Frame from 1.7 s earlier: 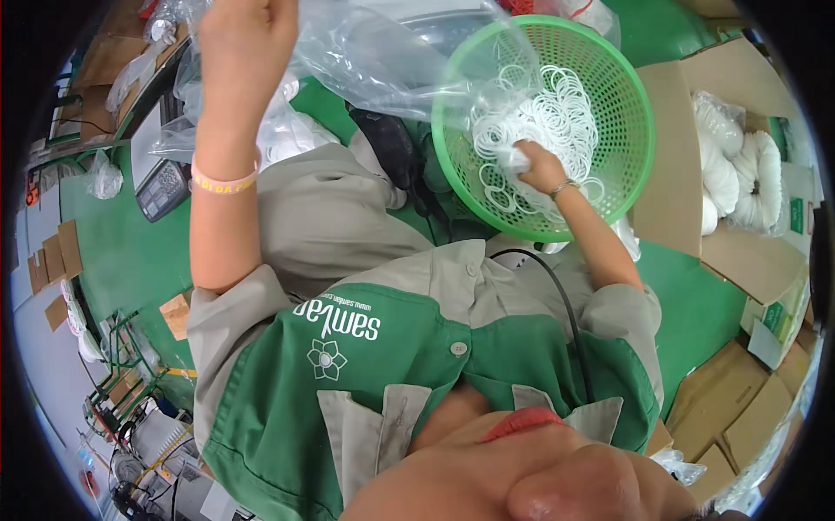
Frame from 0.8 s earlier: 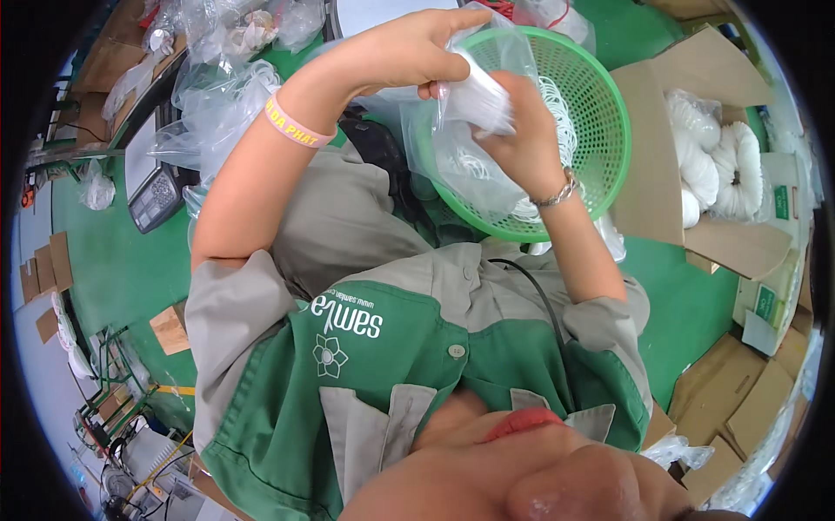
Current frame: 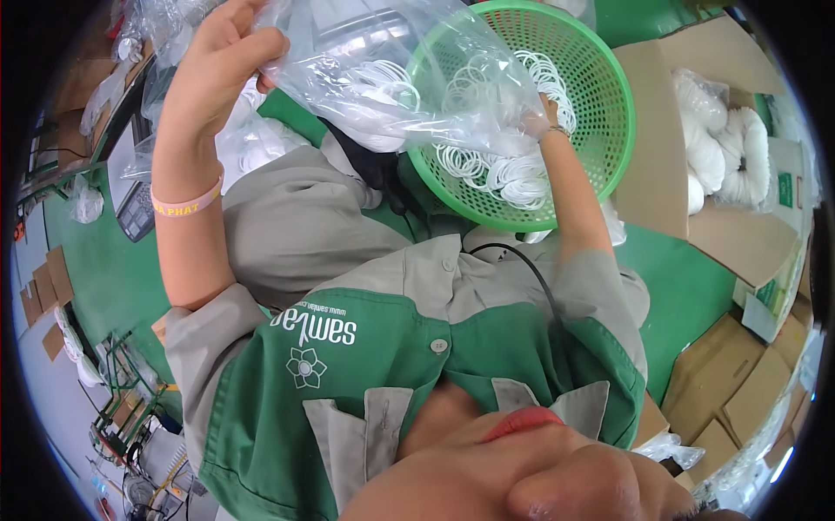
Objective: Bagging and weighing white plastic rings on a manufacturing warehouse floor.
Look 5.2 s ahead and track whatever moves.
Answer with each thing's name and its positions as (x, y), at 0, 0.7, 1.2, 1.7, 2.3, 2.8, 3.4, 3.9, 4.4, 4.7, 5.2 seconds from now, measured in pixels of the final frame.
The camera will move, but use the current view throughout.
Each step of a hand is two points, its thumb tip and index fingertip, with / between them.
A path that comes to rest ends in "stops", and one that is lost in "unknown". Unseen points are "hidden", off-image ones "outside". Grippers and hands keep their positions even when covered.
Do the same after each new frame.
clear plastic bag of white rings: (391, 81) (394, 77) (396, 88) (404, 92) (384, 89) (383, 94) (390, 111) (370, 23) outside outside outside
handful of white plastic rings: (372, 115) (371, 115) (362, 128) (354, 132) hidden hidden hidden hidden hidden hidden hidden
handful of white plastic rings: hidden (486, 169) (542, 138) (560, 48) hidden hidden hidden hidden hidden hidden hidden
handful of white plastic rings: hidden hidden hidden hidden hidden (527, 162) (450, 50) hidden hidden hidden hidden
single white plastic ring: hidden hidden hidden hidden hidden (414, 183) (414, 183) (414, 183) (414, 183) (415, 186) (397, 177)
left hand: (284, 36)/outside (293, 30)/outside (323, 30)/outside (432, 48)/outside (319, 11)/outside (327, 10)/outside (383, 37)/outside unknown
right hand: (509, 124)/(517, 89) (501, 185)/(486, 151) (543, 132)/(548, 111) (608, 53)/(620, 25) (574, 110)/(560, 99) (531, 167)/(532, 149) (478, 50)/(483, 38) (416, 228)/(419, 226) (409, 202)/(406, 186) (407, 204)/(406, 195) (413, 171)/(414, 168)

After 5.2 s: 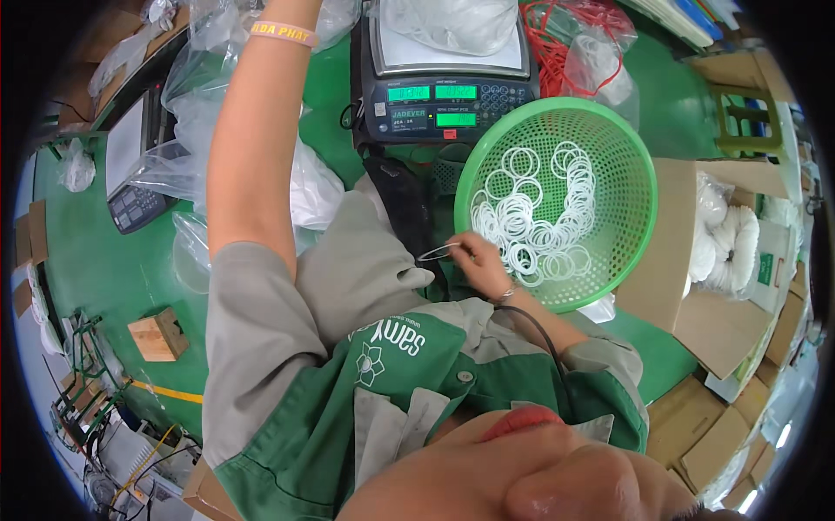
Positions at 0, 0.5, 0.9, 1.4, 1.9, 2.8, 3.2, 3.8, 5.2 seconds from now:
clear plastic bag of white rings: (450, 23) (448, 16) (428, 17) (438, 13) (432, 33) (436, 31) (446, 20) (435, 18) (427, 40)
handful of white plastic rings: hidden hidden outside (545, 53) (599, 140) (549, 214) hidden hidden hidden
small bunch of white plastic rings: hidden hidden hidden hidden hidden hidden hidden outside (583, 147)
right hand: (454, 248)/(454, 243) outside (480, 20)/(477, 8) outside (607, 161)/(615, 147) (560, 206)/(574, 187) outside outside (602, 150)/(602, 146)

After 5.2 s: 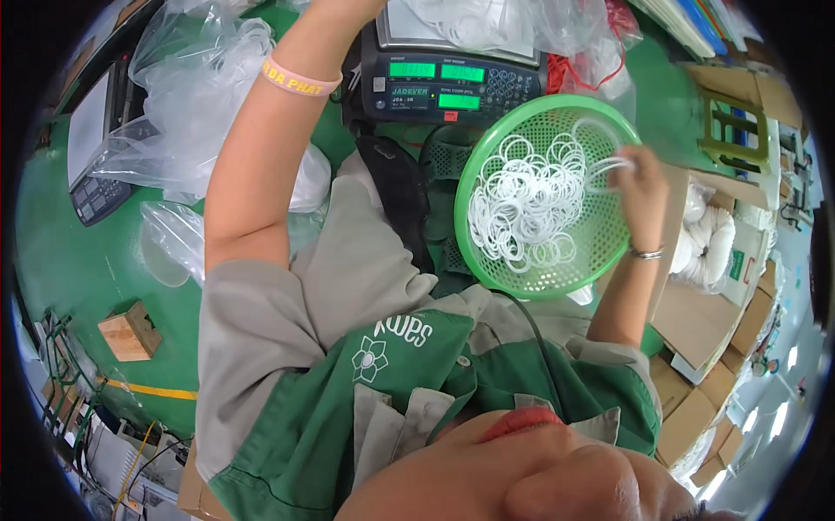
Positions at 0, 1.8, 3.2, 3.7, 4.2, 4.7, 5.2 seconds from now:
clear plastic bag of white rings: (476, 22) outside (345, 58) stops
clear plastic bag of white rings: (603, 59) (603, 59) (608, 102) outside (450, 2) (447, 10) (462, 9)
right hand: (619, 160)/(619, 155) (625, 192)/(625, 183) unknown

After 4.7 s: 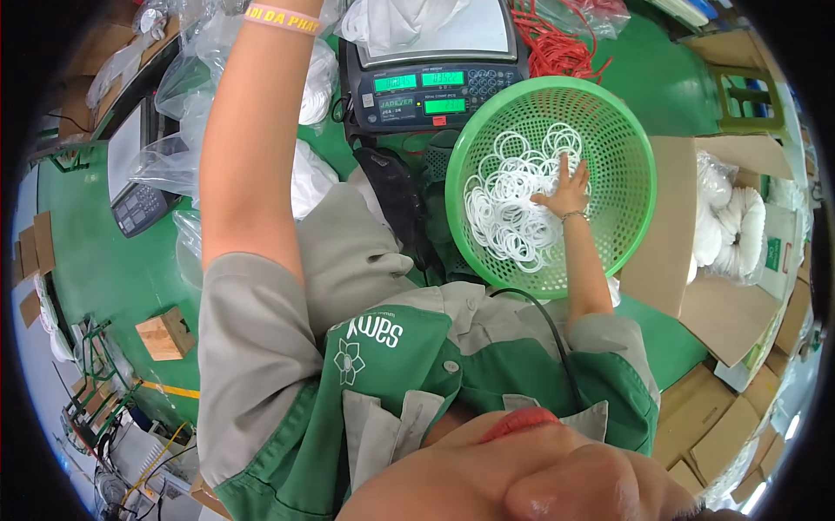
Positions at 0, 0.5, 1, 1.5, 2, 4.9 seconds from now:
clear plastic bag of white rings: (404, 22) (423, 19) (424, 32) hidden hidden (393, 20)
handful of white plastic rings: hidden hidden hidden (492, 219) (527, 185) hidden
right hand: (532, 198)/(563, 152) (502, 229)/(530, 183) (512, 250)/(516, 229) (487, 249)/(491, 202) (547, 198)/(550, 176) outside

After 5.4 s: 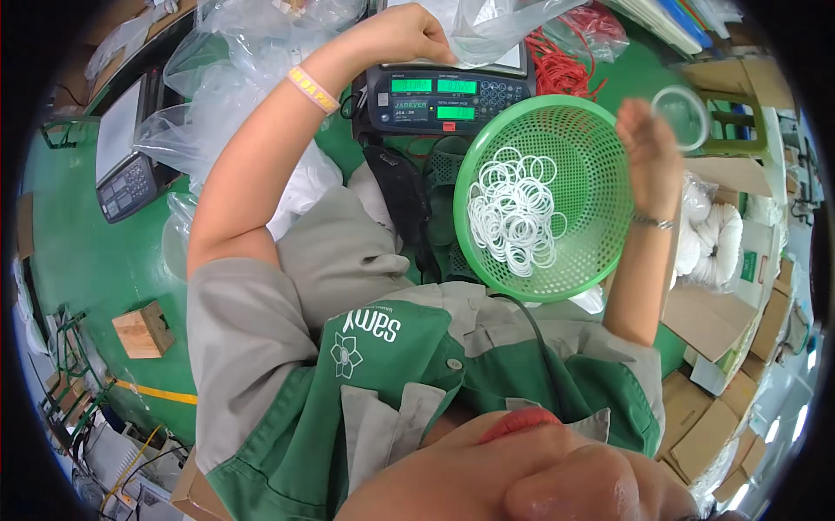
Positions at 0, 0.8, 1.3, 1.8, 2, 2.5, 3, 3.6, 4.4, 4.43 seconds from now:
clear plastic bag of white rings: (489, 29) (462, 48) stops
small bunch of white plastic rings: hidden hidden hidden hidden hidden hidden hidden (533, 184) (596, 1) outside
left hand: (441, 53)/(425, 49) (167, 418)/(168, 423) (207, 384)/(209, 390) (205, 377)/(209, 385) (198, 380)/(201, 385) (153, 426)/(160, 424) (130, 315)/(118, 312) (430, 382)/(489, 341) (448, 322)/(478, 288) (448, 320)/(478, 285)
right hand: (655, 116)/(632, 100) (555, 215)/(551, 214) (552, 211)/(549, 206) (555, 209)/(552, 209) (555, 209)/(552, 211) (545, 224)/(549, 225) (506, 249)/(512, 231) (529, 201)/(534, 194) outside outside

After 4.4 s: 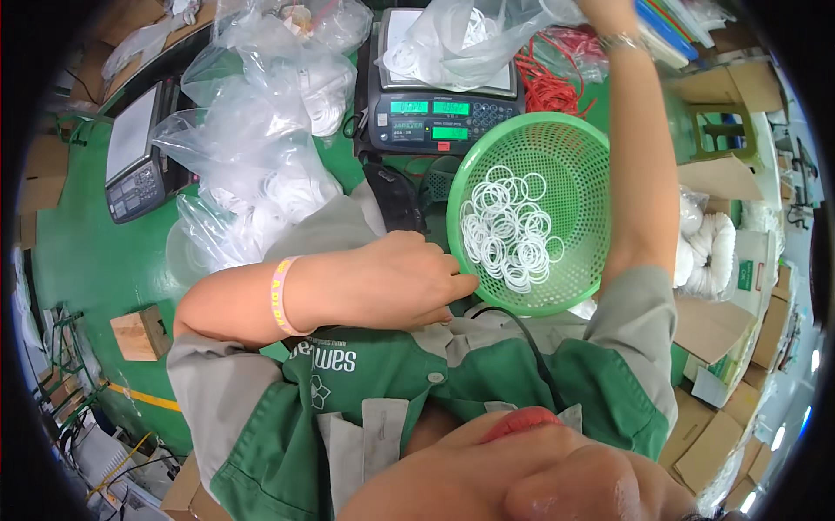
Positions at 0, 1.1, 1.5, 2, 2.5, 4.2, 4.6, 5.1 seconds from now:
clear plastic bag of white rings: (459, 46) (459, 46) (459, 46) (459, 46) (459, 46) hidden (353, 30) (160, 154)
small bunch of white plastic rings: hidden (520, 218) (531, 217) (530, 215) (536, 160) hidden hidden hidden
left hand: (436, 316)/(464, 283) (421, 327)/(452, 288) stops
right hand: outside (521, 216)/(527, 207) (534, 216)/(539, 216) (540, 205)/(541, 205) (560, 150)/(552, 146) (600, 264)/(602, 251) (657, 327)/(657, 320) (535, 322)/(535, 324)

